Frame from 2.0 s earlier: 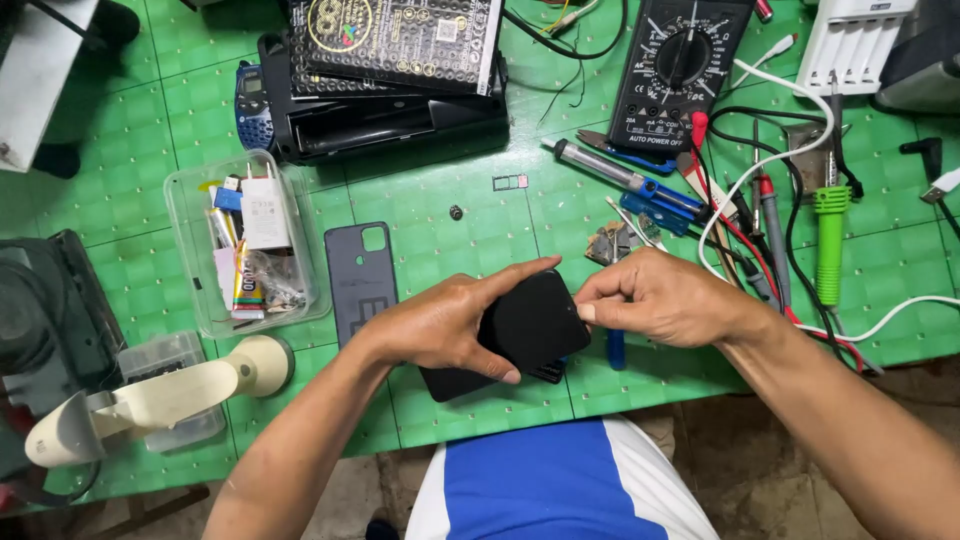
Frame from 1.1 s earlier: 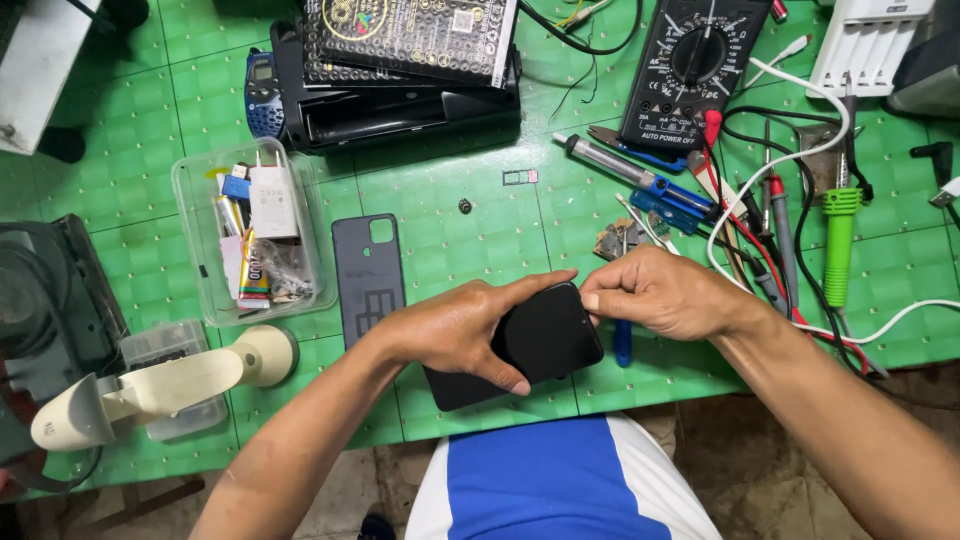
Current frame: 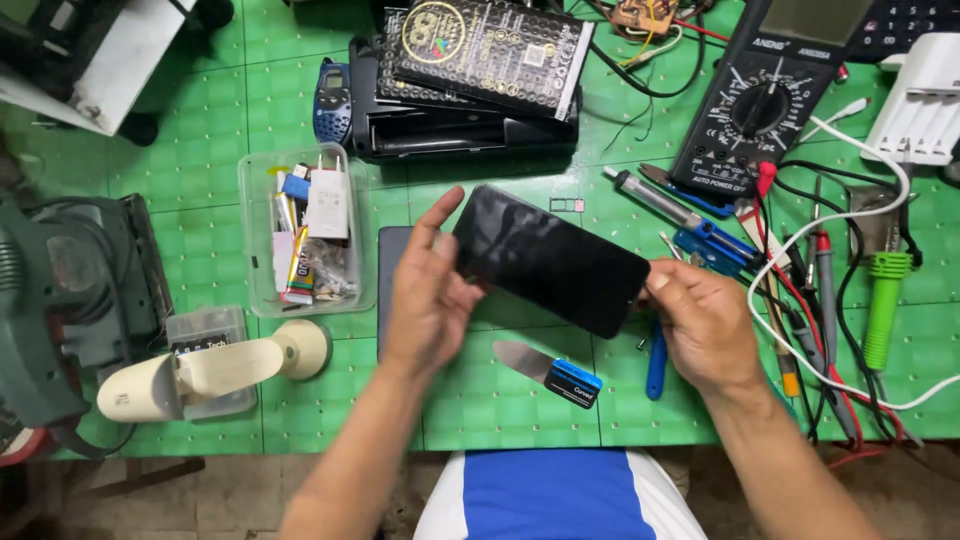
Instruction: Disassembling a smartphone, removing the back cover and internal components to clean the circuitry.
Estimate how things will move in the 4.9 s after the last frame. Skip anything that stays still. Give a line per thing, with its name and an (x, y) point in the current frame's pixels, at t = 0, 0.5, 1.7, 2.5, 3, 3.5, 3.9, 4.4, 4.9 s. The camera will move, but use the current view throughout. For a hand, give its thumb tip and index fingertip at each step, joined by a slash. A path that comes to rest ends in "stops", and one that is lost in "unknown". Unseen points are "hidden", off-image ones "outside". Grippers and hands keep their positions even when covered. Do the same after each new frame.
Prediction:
black smartphone body with screen and battery: (549, 262) (515, 286) (518, 294) (527, 305) (529, 319) (531, 323) (538, 327) (535, 340) (533, 345)
left hand: (449, 240)/(457, 198) (491, 241)/(437, 227) (536, 253)/(494, 208) (552, 271)/(523, 217) (564, 289)/(536, 228) (567, 301)/(545, 238) (575, 308)/(554, 244) (572, 322)/(561, 258) (575, 333)/(571, 270)
right hand: (653, 275)/(635, 272) (611, 322)/(596, 292) (573, 355)/(555, 354) (576, 351)/(561, 354) (568, 315)/(554, 324) (575, 306)/(567, 253) (583, 299)/(573, 257) (594, 296)/(577, 272) (597, 282)/(576, 283)

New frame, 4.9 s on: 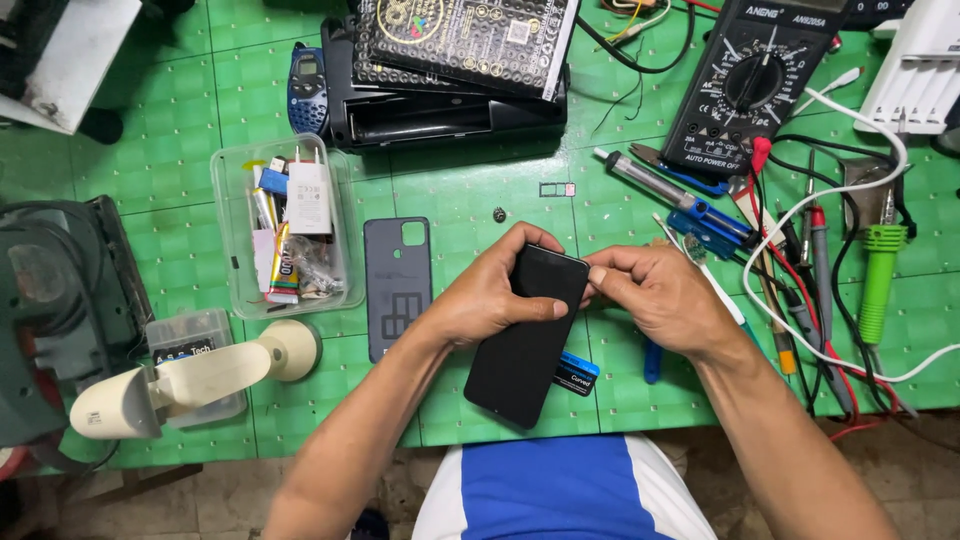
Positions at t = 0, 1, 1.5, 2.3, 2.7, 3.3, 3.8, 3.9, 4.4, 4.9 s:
black smartphone body with screen and battery: (526, 336) (506, 362) (501, 362) (503, 358) (509, 365) (513, 367) (515, 355) (519, 350) (537, 322) (538, 290)
left hand: (569, 321)/(563, 256) (551, 366)/(577, 307) (544, 374)/(574, 318) (539, 376)/(598, 314) (543, 383)/(618, 304) (548, 386)/(623, 287) (571, 366)/(618, 285) (568, 347)/(602, 295) (454, 216)/(550, 248) (362, 228)/(473, 199)
right hand: (590, 268)/(568, 270) (592, 338)/(572, 348) (589, 347)/(573, 365) (591, 353)/(579, 379) (592, 352)/(584, 370) (590, 332)/(576, 345) (597, 320)/(584, 330) (600, 318)/(587, 326) (637, 299)/(618, 298) (641, 288)/(623, 285)

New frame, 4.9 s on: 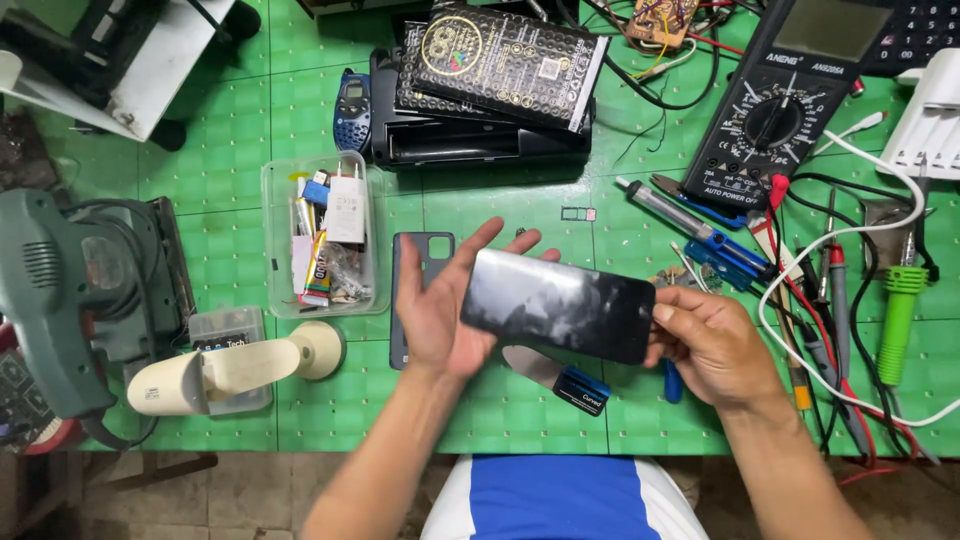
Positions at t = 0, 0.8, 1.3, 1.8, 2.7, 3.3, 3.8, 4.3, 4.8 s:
black smartphone body with screen and battery: (558, 306) (521, 287) (521, 293) (517, 291) (517, 291) (527, 294) (518, 284) (526, 289) (535, 300)
black plastic phone midframe: hidden hidden hidden hidden hidden hidden (552, 284) (562, 287) (568, 299)
left hand: (399, 238)/(501, 217) (492, 264)/(487, 251) (490, 273)/(486, 252) (508, 255)/(485, 240) (527, 267)/(459, 218) (539, 273)/(482, 215) (525, 262)/(475, 201) (544, 272)/(477, 198) (566, 288)/(491, 215)
right hand: (658, 312)/(641, 308) (604, 327)/(602, 278) (610, 323)/(597, 289) (597, 350)/(584, 321) (584, 364)/(565, 348) (580, 372)/(560, 356) (588, 347)/(554, 321) (577, 330)/(542, 291) (576, 336)/(529, 324)

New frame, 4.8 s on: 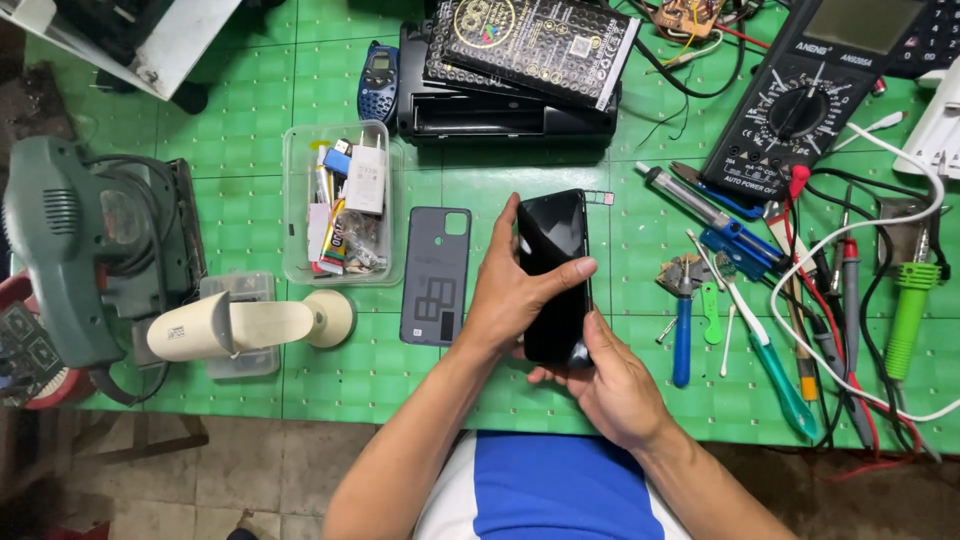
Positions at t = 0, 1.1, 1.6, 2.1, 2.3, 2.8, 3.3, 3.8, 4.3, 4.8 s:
black smartphone body with screen and battery: (552, 279) (552, 282) (516, 276) (498, 281) (498, 282) (496, 281) (470, 284) (473, 287) (501, 301) (502, 300)
black plastic phone midframe: (585, 279) (578, 284) (569, 279) (576, 277) (578, 280) (597, 289) (640, 294) (600, 293) (582, 280) (582, 280)
left hand: (587, 263)/(512, 194) (578, 293)/(527, 218) (504, 279)/(514, 234) (462, 255)/(512, 239) (464, 257)/(511, 239) (457, 256)/(511, 231) (426, 266)/(483, 232) (468, 290)/(486, 243) (489, 309)/(504, 274) (477, 296)/(506, 271)
right hand: (590, 317)/(543, 304) (591, 320)/(568, 285) (598, 314)/(578, 278) (617, 311)/(582, 285) (615, 314)/(587, 291) (638, 321)/(610, 297) (673, 326)/(656, 301) (626, 332)/(652, 291) (487, 343)/(481, 257) (486, 319)/(477, 250)

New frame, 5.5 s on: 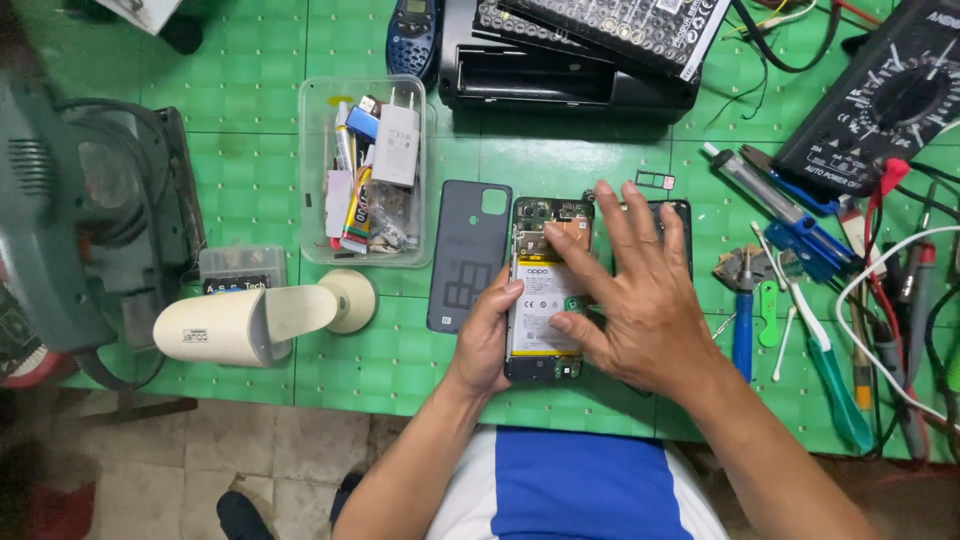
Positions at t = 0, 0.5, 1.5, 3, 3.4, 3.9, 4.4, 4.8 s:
black smartphone body with screen and battery: (549, 288) (544, 285) (550, 289) (554, 291) (516, 283) (484, 283) stops
black plastic phone midframe: (655, 278) (655, 278) (655, 278) (655, 278) (655, 278) (660, 277) (654, 256) (654, 256)
metal pry blade with blue and black handle: (612, 357) (612, 357) (612, 357) (612, 357) (612, 357) (612, 357) (615, 350) (613, 377)
left hand: (519, 283)/(551, 258) (517, 275)/(559, 246) (523, 281)/(565, 247) (520, 279)/(569, 253) (474, 273)/(539, 239) (443, 276)/(496, 228) (440, 276)/(493, 228) (443, 271)/(500, 230)
right hand: (550, 316)/(551, 231) (608, 282)/(590, 253) (609, 274)/(590, 255) (615, 269)/(597, 262) (662, 333)/(678, 299) (673, 355)/(669, 349) (644, 379)/(665, 360) (623, 402)/(651, 397)

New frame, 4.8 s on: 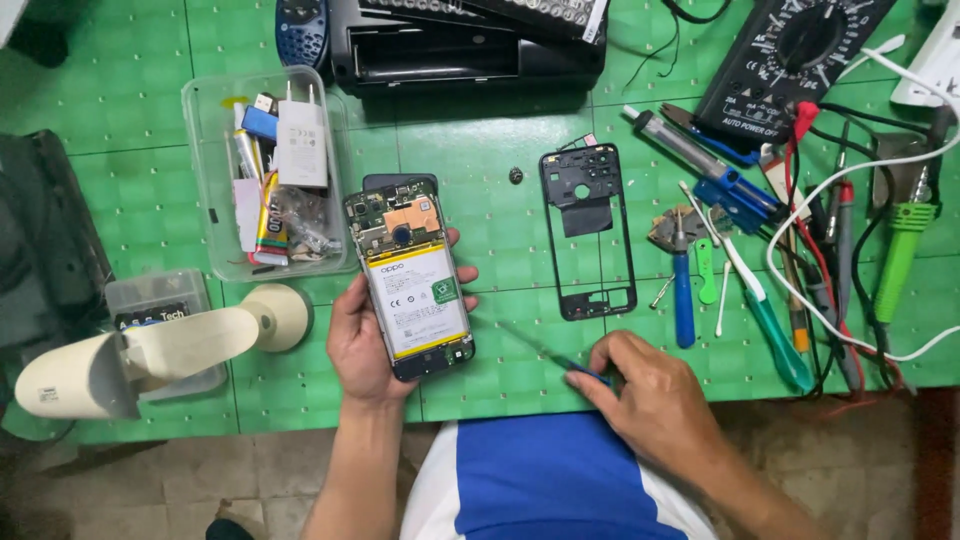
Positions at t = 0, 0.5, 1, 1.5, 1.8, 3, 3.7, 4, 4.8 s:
black smartphone body with screen and battery: (411, 279) (423, 269) (451, 273) (493, 297) (492, 295) (500, 288) (502, 290) stops
metal pry blade with blue and black handle: (558, 359) (660, 248) (659, 246) (657, 224) stops
left hand: (361, 276)/(420, 225) (375, 261)/(434, 216) (399, 261)/(471, 220) (475, 291)/(495, 265) (473, 282)/(500, 270) (492, 281)/(513, 264) (492, 287)/(514, 269) (492, 284)/(515, 267) (486, 281)/(511, 266)
right hand: (573, 381)/(600, 372) (676, 291)/(689, 259) (694, 291)/(700, 283) (534, 247)/(529, 200) (529, 249)/(528, 210) (529, 248)/(519, 225) (526, 251)/(521, 224) (530, 250)/(523, 225) (540, 240)/(536, 210)

